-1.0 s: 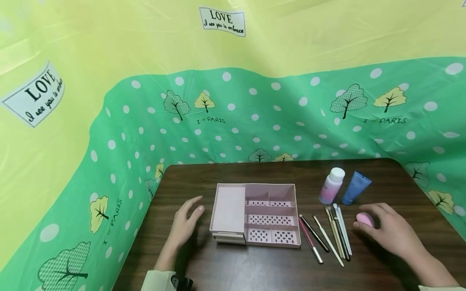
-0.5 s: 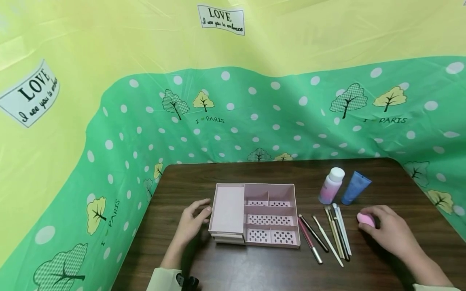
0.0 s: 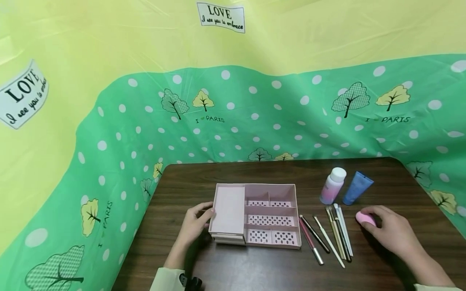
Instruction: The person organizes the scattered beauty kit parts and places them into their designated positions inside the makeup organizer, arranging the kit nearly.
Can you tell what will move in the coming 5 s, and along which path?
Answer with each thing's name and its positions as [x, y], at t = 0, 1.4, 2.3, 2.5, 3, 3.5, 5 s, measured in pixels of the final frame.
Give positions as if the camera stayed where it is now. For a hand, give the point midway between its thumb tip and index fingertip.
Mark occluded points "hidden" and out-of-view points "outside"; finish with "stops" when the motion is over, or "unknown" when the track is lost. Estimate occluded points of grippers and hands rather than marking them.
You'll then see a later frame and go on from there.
pink makeup sponge: [366, 219] [326, 208] [292, 211] [284, 214] [272, 223] [262, 230] [257, 236]
right hand: [370, 218] [333, 208] [297, 211] [290, 214] [276, 224] [268, 230] [266, 237]

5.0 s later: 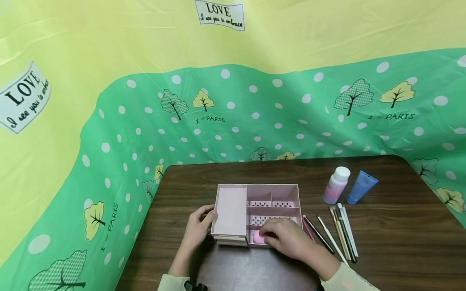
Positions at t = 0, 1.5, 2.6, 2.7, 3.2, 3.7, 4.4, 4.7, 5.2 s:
right hand: [269, 238] [306, 222] [341, 223] [344, 224] [357, 226] [359, 226] [359, 224] [359, 224] [358, 221]

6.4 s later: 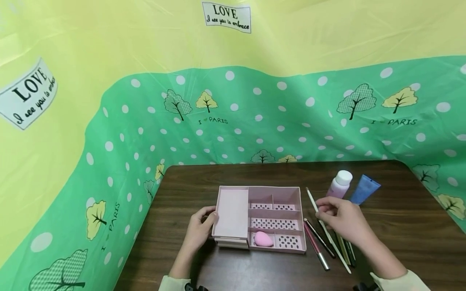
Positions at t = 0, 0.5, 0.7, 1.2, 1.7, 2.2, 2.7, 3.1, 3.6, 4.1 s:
slim white makeup brush with small tip: [320, 217] [301, 213] [294, 215] [277, 216] [262, 214] [251, 216] [246, 215] stops
right hand: [325, 211] [308, 207] [300, 208] [283, 210] [267, 209] [257, 208] [252, 207] [250, 207] [251, 208] [258, 207]

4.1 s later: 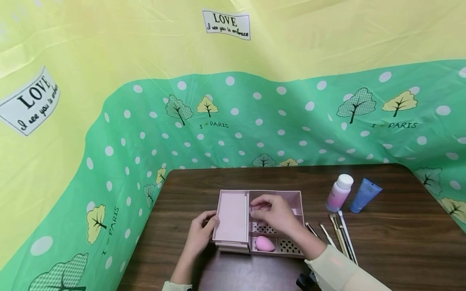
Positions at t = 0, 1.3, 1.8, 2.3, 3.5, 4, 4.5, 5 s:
right hand: [258, 211] [303, 208] [318, 211] [334, 216] [356, 226] [354, 226] stops

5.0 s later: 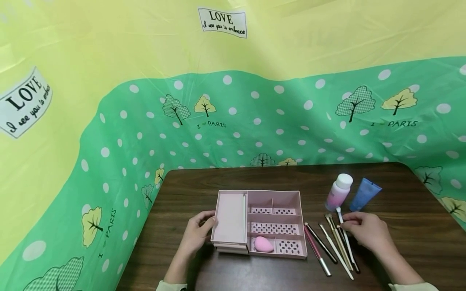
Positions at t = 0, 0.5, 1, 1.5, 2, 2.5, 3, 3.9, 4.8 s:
white makeup brush with fluffy head: [346, 234] [338, 230] [329, 224] [312, 218] [293, 213] [276, 214] [259, 219] [243, 216] [241, 217]
right hand: [352, 223] [346, 219] [336, 213] [319, 205] [300, 200] [281, 201] [265, 207] [250, 206] [248, 205]

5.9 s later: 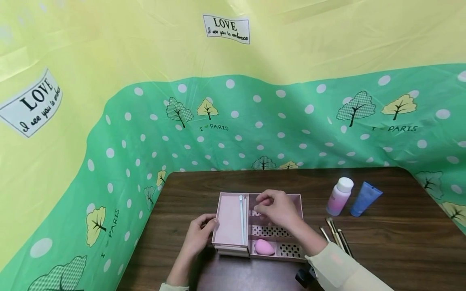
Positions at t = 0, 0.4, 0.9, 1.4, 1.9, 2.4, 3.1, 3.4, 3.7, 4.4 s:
right hand: [264, 206] [272, 206] [285, 208] [305, 210] [326, 216] [343, 223] [354, 234] [353, 238] [351, 239] [353, 232]

